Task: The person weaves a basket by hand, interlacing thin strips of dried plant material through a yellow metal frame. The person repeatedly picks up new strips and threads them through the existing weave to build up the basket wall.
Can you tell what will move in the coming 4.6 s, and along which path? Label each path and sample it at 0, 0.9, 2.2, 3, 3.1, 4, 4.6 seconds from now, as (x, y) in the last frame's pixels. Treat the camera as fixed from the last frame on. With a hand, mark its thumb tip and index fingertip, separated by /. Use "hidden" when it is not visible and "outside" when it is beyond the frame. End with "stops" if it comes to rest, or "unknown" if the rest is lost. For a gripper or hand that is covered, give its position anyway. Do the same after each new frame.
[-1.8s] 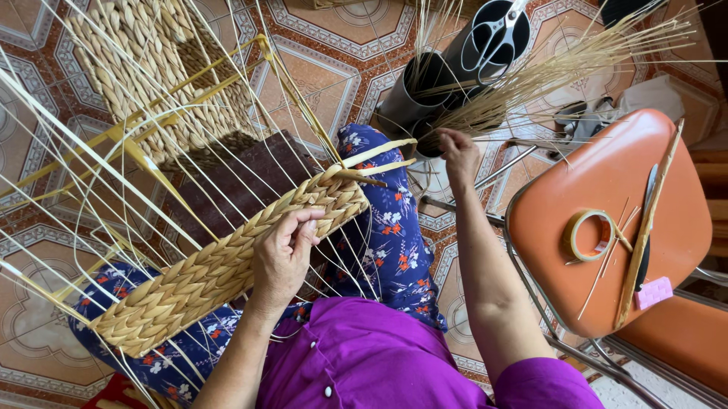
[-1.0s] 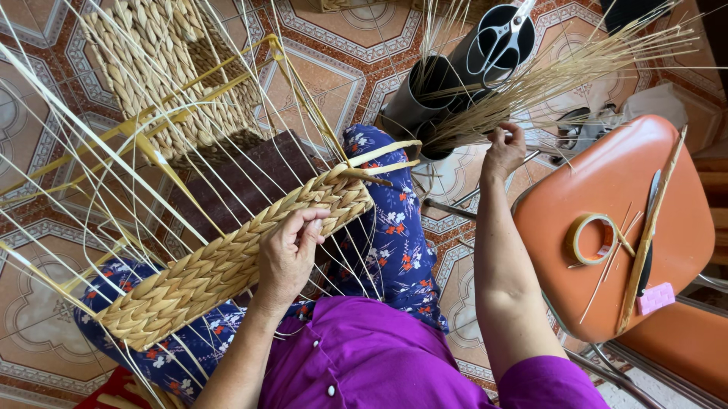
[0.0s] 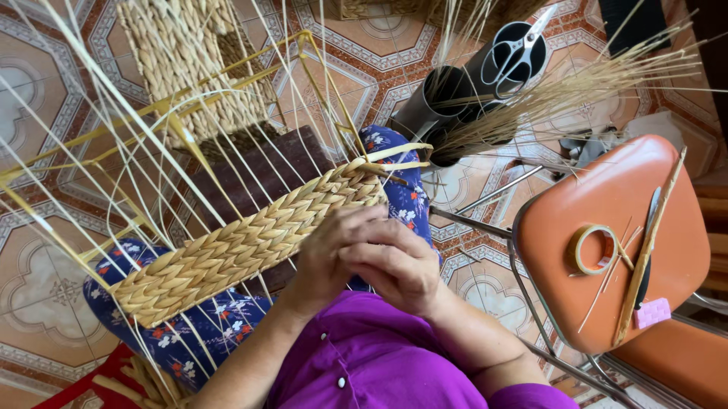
thin pale reed stick: (364, 244) (294, 285) (437, 138) (326, 104) (323, 105) hidden hidden
dried water hyacinth strip: (398, 149) (398, 149) (398, 149) (403, 131) (403, 129) (418, 81) (333, 92)
dried water hyacinth strip: (400, 166) (400, 166) (400, 166) (400, 166) (400, 166) (400, 166) (460, 119)
left hand: (367, 242)/(374, 215) (272, 231)/(295, 210) (355, 164)/(354, 160) (363, 154)/(362, 151) (358, 147)/(358, 148) (382, 152)/(376, 127) (357, 133)/(360, 147)
right hand: (356, 265)/(358, 252) (307, 274)/(307, 285) (540, 143)/(538, 148) (498, 126)/(495, 130) (456, 129)/(454, 133) (389, 140)/(387, 127) (385, 154)/(383, 143)

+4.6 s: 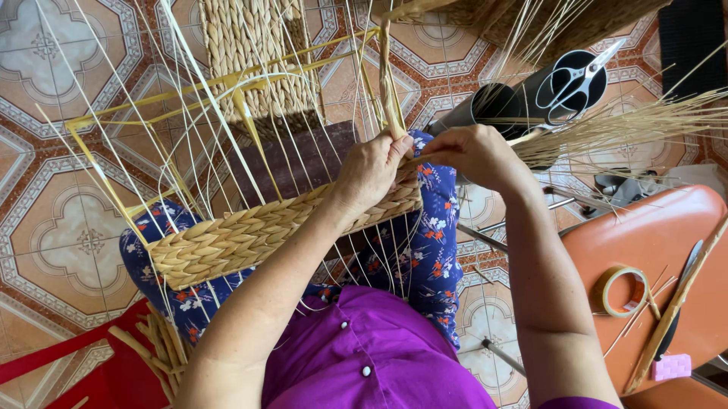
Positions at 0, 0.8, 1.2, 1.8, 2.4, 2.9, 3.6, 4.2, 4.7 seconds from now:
dried water hyacinth strip: (389, 91) (541, 93) (545, 118) (553, 108) (347, 166) (369, 233) (379, 239) (315, 143) (306, 125)
dried water hyacinth strip: (512, 142) hidden hidden hidden hidden (408, 80) (224, 267) (215, 318) (215, 318)
left hand: (408, 137)/(405, 150) (405, 132)/(394, 130) (397, 168)/(385, 153) (248, 169)/(200, 154) (394, 168)/(398, 158) (397, 134)/(396, 138) (358, 159)/(354, 162) (351, 137)/(368, 144) (372, 161)/(373, 149)
right hand: (429, 162)/(429, 151) (423, 160)/(420, 138) (422, 163)/(420, 136) (416, 164)/(417, 146) (408, 157)/(399, 140) (408, 141)/(407, 137) (400, 144)/(407, 139) (386, 154)/(386, 146) (387, 156)/(387, 151)

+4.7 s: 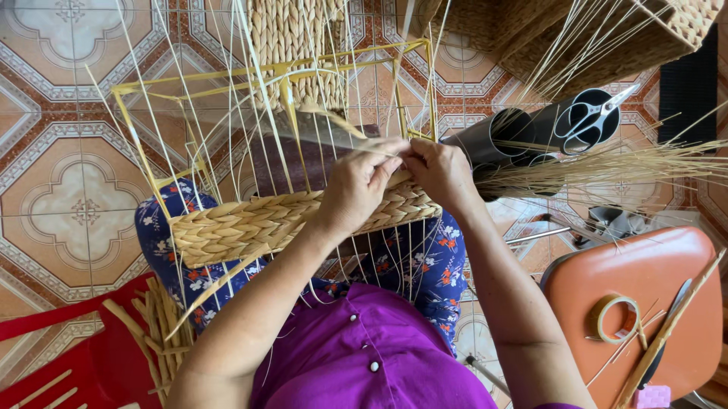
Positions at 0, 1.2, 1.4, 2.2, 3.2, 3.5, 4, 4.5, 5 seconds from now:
partly woven basket on yellow metal frame: (298, 184) (320, 180) (320, 180) (302, 199) (298, 191) (300, 191) (301, 192) (300, 194) (306, 193)
dried water hyacinth strip: (336, 119) (377, 202) (377, 202) hidden hidden hidden hidden hidden hidden
dried water hyacinth strip: hidden (166, 330) (144, 323) (296, 278) (327, 281) (336, 289) (295, 271) (358, 214) (260, 186)
left hand: (397, 161)/(399, 150) (141, 299)/(120, 312) (91, 290)/(89, 295) (398, 185)/(401, 180) (410, 171)/(405, 170) (412, 175)/(404, 169) (391, 188)/(387, 192) (395, 163)/(401, 168) (361, 182)/(358, 170)
right hand: (407, 160)/(407, 155) (475, 185)/(473, 184) (472, 178)/(468, 176) (431, 170)/(433, 149) (427, 184)/(432, 180) (425, 168)/(425, 162) (427, 158)/(419, 150) (405, 167)/(410, 165) (403, 180)/(393, 172)

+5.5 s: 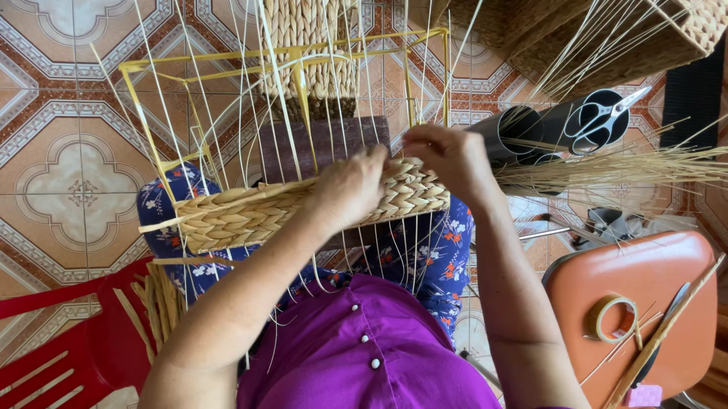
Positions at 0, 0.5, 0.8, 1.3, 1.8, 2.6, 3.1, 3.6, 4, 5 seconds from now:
dried water hyacinth strip: (245, 200) (241, 170) (265, 160) (398, 75) (282, 106) (245, 188) (381, 99) (243, 186) (249, 199) (315, 86)
left hand: (375, 176)/(379, 161) (364, 154)/(359, 149) (386, 153)/(370, 165) (356, 108)/(377, 90) (344, 167)/(348, 157) (341, 170)/(343, 173) (373, 137)/(374, 139) (334, 166)/(326, 161) (331, 176)/(341, 164) (314, 114)/(343, 131)
right hand: (412, 147)/(407, 134) (387, 163)/(384, 152) (390, 150)/(393, 146) (393, 148)/(393, 140) (387, 151)/(392, 146) (392, 159)/(384, 145) (383, 155)/(384, 146) (373, 159)/(371, 151) (371, 165)/(364, 153) (368, 150)/(367, 152)

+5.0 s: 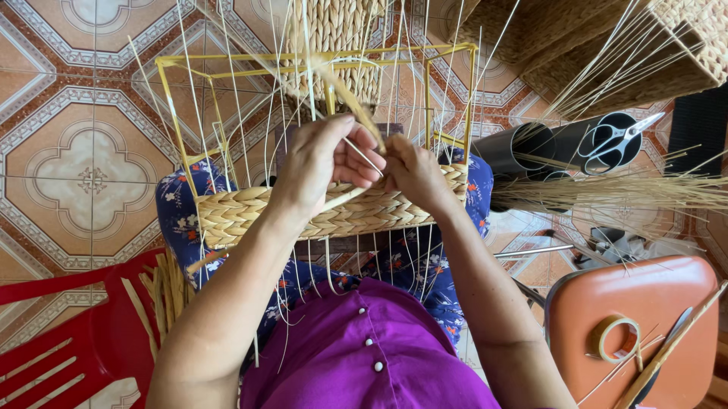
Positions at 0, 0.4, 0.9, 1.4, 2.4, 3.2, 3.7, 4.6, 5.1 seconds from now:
dried water hyacinth strip: (341, 91) (209, 165) (231, 209) (372, 95) (309, 190) (335, 101) (339, 105) (323, 205) (240, 124)
left hand: (346, 118)/(371, 136) (351, 177)/(348, 172) (330, 189)/(333, 186) (363, 160)/(367, 162) (307, 195)/(289, 200) (342, 173)/(333, 167) (336, 150)/(342, 155) (326, 228)/(303, 172) (310, 163)/(293, 159)
right hand: (387, 156)/(386, 158) (376, 175)/(370, 169) (374, 167)/(369, 153) (373, 165)/(374, 160) (367, 156)/(368, 154) (350, 163)/(357, 160) (348, 164)/(350, 159) (356, 164)/(349, 155) (326, 171)/(330, 166)

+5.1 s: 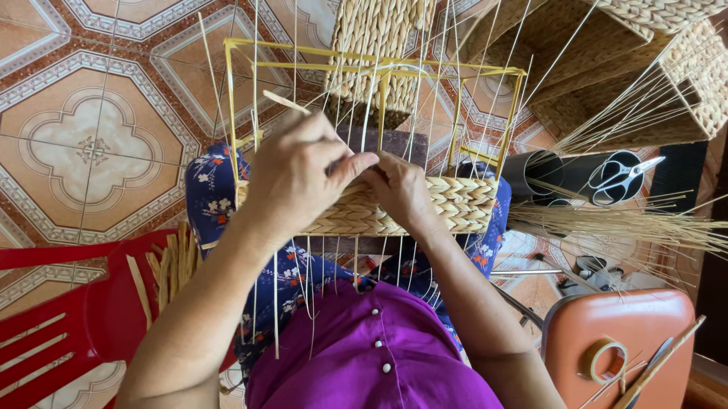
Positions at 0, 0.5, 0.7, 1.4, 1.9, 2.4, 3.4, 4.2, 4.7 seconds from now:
dried water hyacinth strip: (298, 109) (402, 106) (318, 128) (292, 179) (361, 125) (296, 183) (218, 206) stops
dried water hyacinth strip: hidden hidden hidden hidden hidden hidden (172, 299) outside (203, 231)
left hand: (365, 158)/(346, 151) (374, 150)/(371, 153) (368, 167)/(371, 158) (346, 169)/(340, 169) (355, 156)/(356, 156) (317, 176)/(312, 161) (160, 263)/(146, 267) outside (339, 176)/(341, 167)
right hand: (365, 168)/(369, 164) (386, 165)/(383, 162) (376, 164)/(372, 158) (349, 186)/(346, 171) (368, 163)/(367, 152) (355, 180)/(352, 172) (403, 183)/(395, 178) (393, 177)/(383, 172) (369, 164)/(369, 162)

